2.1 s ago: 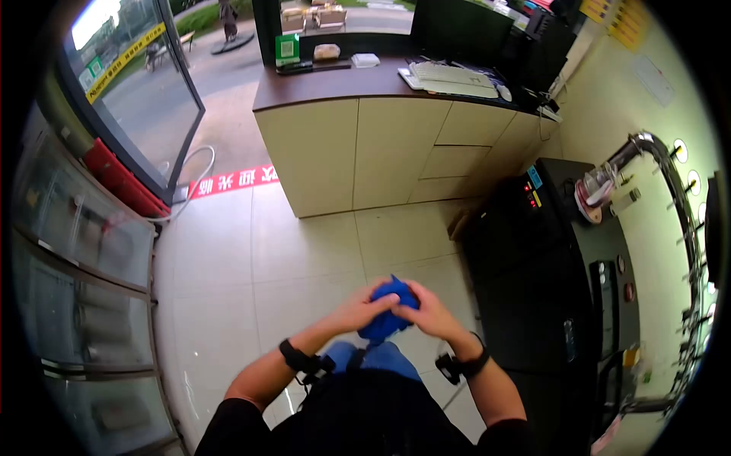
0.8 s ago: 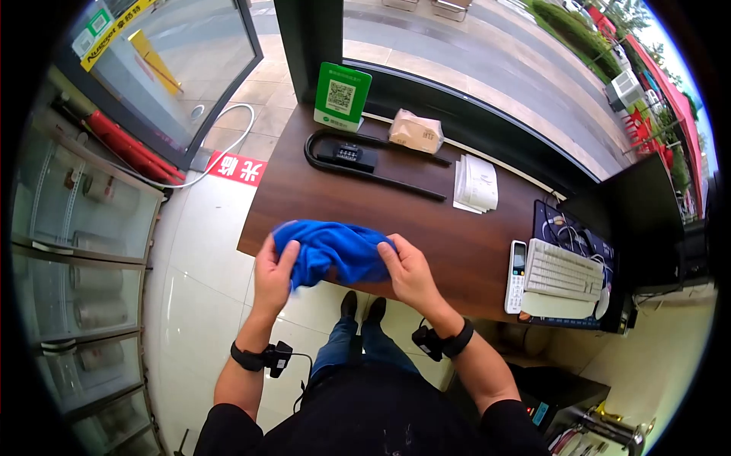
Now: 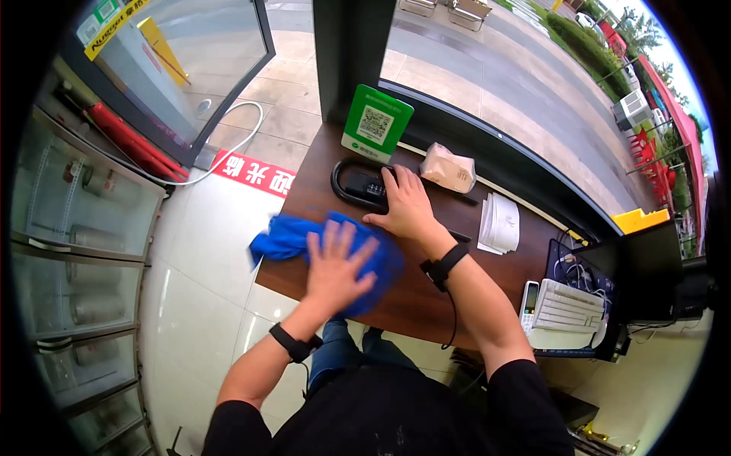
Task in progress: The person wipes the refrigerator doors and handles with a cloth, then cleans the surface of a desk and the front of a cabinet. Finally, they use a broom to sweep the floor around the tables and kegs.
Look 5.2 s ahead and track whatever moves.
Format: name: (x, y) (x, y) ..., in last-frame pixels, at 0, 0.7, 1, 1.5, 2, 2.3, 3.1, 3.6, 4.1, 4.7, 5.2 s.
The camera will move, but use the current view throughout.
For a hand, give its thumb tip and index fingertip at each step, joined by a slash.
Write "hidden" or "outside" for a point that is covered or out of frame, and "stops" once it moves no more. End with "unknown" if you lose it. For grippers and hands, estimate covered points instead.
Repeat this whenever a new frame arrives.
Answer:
blue cleaning cloth: (331, 258) (329, 263) (323, 217) (332, 202) (364, 151) (347, 178) (399, 134) (386, 127) (384, 131) (455, 152) (429, 149)
black U-shaped combination lock: (383, 194) (393, 216) (408, 236) (416, 260) stops
green QR code sign: (375, 123) (375, 123) (375, 123) (375, 123) (431, 176) (447, 196) (445, 199) (459, 213) (444, 215) (493, 258) (517, 276)
left hand: (366, 277)/(368, 243) (334, 280)/(336, 246) (326, 211)/(321, 178) (341, 207)/(324, 167) (398, 182)/(393, 151) (362, 166)/(356, 140) (430, 150)/(445, 139) (415, 137)/(425, 127) (394, 132)/(408, 123) (452, 154)/(473, 151) (419, 144)/(444, 136)
right hand: (369, 214)/(387, 165) (384, 229)/(382, 188) (397, 256)/(398, 216) (396, 152)/(413, 137) (453, 197)/(451, 196) (468, 221)/(466, 217) (466, 225)/(464, 222) (474, 239)/(473, 235) (465, 241)/(464, 237) (502, 281)/(501, 272) (519, 296)/(520, 291)

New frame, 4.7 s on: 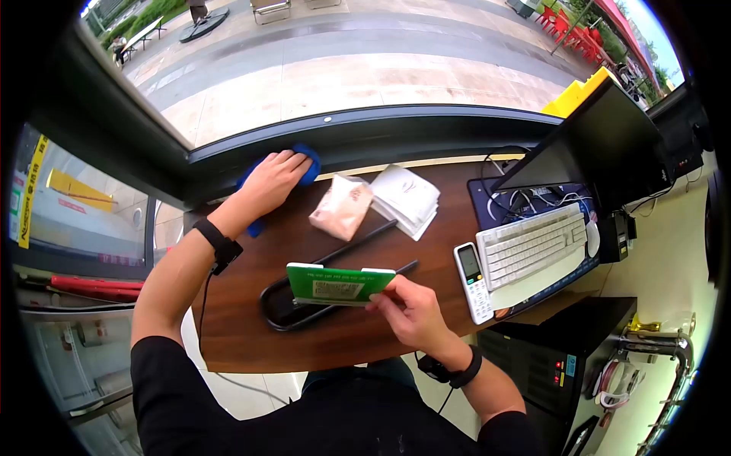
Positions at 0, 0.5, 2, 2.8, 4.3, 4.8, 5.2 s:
blue cleaning cloth: (286, 173) (264, 186) (307, 196) (428, 158) (158, 270) (215, 306) (227, 298)
green QR code sign: (338, 286) (389, 284) (451, 285) (454, 297) (205, 242) (205, 242) (195, 241)
pink tissue pack: (342, 207) (342, 207) (342, 207) (342, 207) (342, 207) (263, 212) (256, 219)
left hand: (284, 178)/(304, 159) (252, 189)/(270, 163) (301, 176)/(302, 170) (432, 157)/(428, 157) (148, 258)/(146, 243) (239, 285)/(239, 252) (231, 275)/(231, 246)
right hand: (380, 293)/(373, 285) (421, 293)/(420, 287) (478, 290)/(472, 284) (478, 306)/(473, 300) (253, 254)/(236, 220) (276, 220)/(263, 191) (271, 229)/(261, 190)

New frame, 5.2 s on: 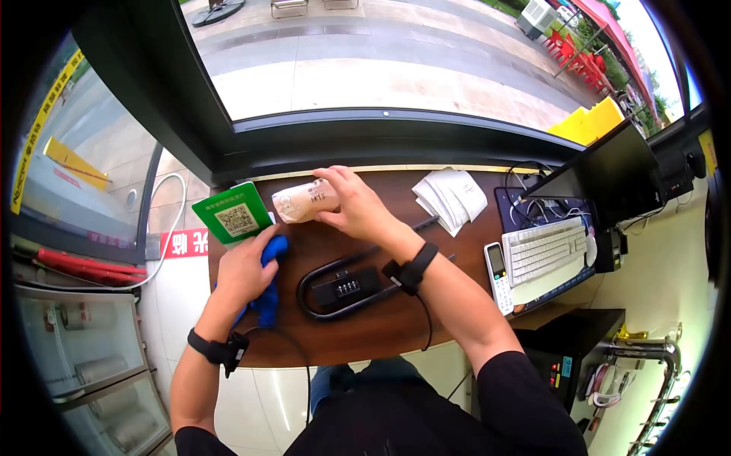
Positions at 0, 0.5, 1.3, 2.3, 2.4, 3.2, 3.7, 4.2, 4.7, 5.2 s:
blue cleaning cloth: (265, 283) (324, 271) (334, 275) (376, 237) (358, 241) (392, 251) (433, 265) (431, 265) (414, 233) (432, 208)
black U-shaped combination lock: (356, 282) (360, 275) (351, 282) (346, 296) (337, 300) (307, 309) stops
pink tissue pack: (304, 201) (325, 193) stops
stack of white paper receipts: (450, 198) (450, 198) (450, 198) (450, 198) (450, 198) (450, 198) (450, 198) (469, 199) (485, 205) (490, 205)
left hand: (273, 258)/(276, 226) (323, 255)/(323, 226) (331, 256)/(334, 237) (328, 331)/(323, 280) (307, 335)/(307, 283) (320, 315)/(328, 288) (397, 292)/(415, 262) (434, 286)/(449, 254) (415, 231)/(417, 193) (447, 197)/(462, 171)
right hand: (326, 212)/(322, 169) (380, 291)/(371, 236) (390, 302)/(383, 255) (384, 239)/(387, 212) (373, 245)/(377, 218) (413, 270)/(409, 259) (439, 249)/(446, 212) (432, 199)/(429, 179) (457, 197)/(458, 180) (464, 212)/(465, 188)

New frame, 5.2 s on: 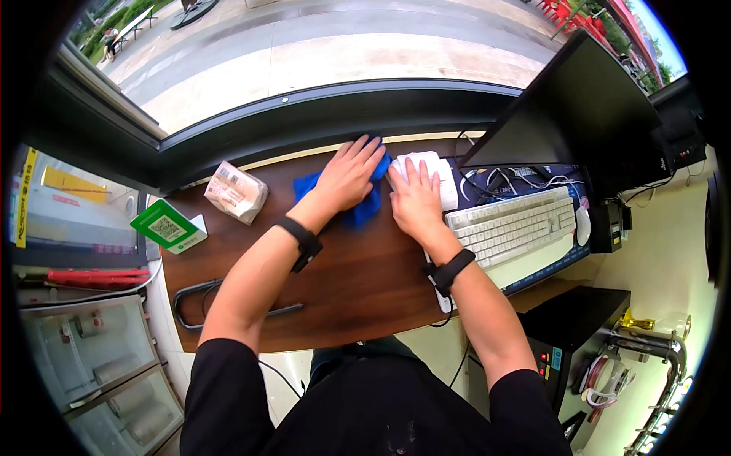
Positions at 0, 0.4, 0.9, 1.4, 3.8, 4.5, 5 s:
blue cleaning cloth: (348, 192) (317, 201) (352, 269) (346, 304) (251, 318) (244, 324) (262, 309)
stack of white paper receipts: (425, 181) (424, 181) (424, 191) (441, 232) hidden hidden hidden
left hand: (367, 178)/(381, 145) (341, 192)/(342, 157) (370, 278)/(385, 246) (366, 342)/(388, 320) (243, 321)/(257, 316) (232, 325)/(249, 320) (247, 311)/(257, 309)
right hand: (394, 191)/(392, 164) (396, 189)/(393, 165) (414, 198)/(415, 165) (464, 308)/(470, 293) outside/(345, 455) (322, 454)/(323, 451) (316, 444)/(318, 441)

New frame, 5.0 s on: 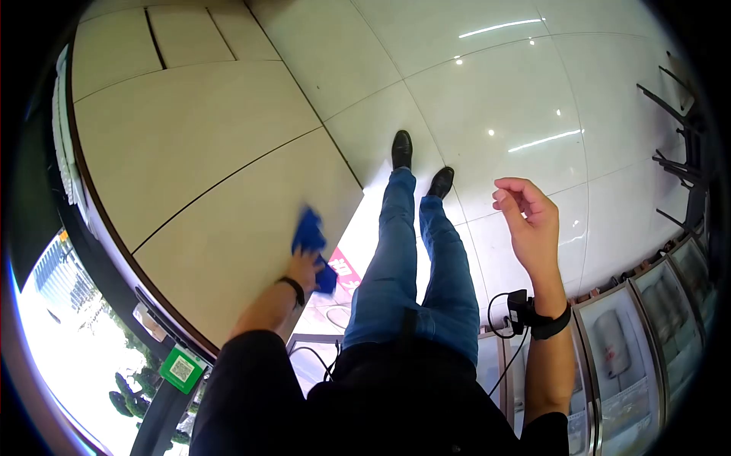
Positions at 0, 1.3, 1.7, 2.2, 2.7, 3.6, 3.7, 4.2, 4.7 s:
blue cleaning cloth: (312, 251) (347, 217) (334, 169) (328, 144) (329, 143) (303, 281) (292, 283) (101, 101) (119, 130)
left hand: (311, 272)/(315, 255) (344, 227)/(345, 219) (343, 189)/(344, 180) (344, 167)/(343, 160) (341, 165)/(340, 156) (305, 304)/(305, 278) (290, 305)/(292, 279) (132, 118)/(114, 92) (128, 156)/(122, 123)
right hand: (500, 191)/(498, 183) (371, 195)/(372, 191) (373, 190)/(372, 185) (364, 189)/(362, 183) (367, 181)/(367, 175) (409, 212)/(411, 204) (407, 209)/(410, 201) (349, 87)/(350, 76) (289, 5)/outside

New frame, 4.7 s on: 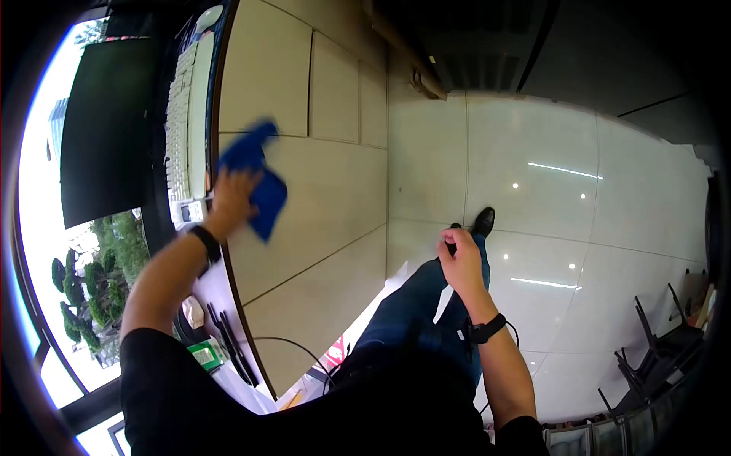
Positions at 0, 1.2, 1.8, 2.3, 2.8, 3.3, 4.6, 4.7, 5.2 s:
blue cleaning cloth: (254, 177) (346, 178) (358, 188) (343, 269) (362, 256) (378, 195) (369, 240) (374, 203) (335, 182)
left hand: (255, 209)/(258, 171) (341, 192)/(347, 184) (357, 195)/(357, 196) (337, 278)/(346, 265) (353, 267)/(362, 260) (374, 214)/(378, 206) (367, 239)/(371, 235) (368, 209)/(372, 203) (334, 191)/(335, 179)
right hand: (442, 241)/(446, 234) (469, 269)/(481, 256) (469, 277)/(487, 264) (478, 270)/(492, 262) (413, 218)/(418, 215) (420, 193)/(423, 188) (440, 175)/(441, 172) (439, 178)/(440, 175) (421, 197)/(426, 189)

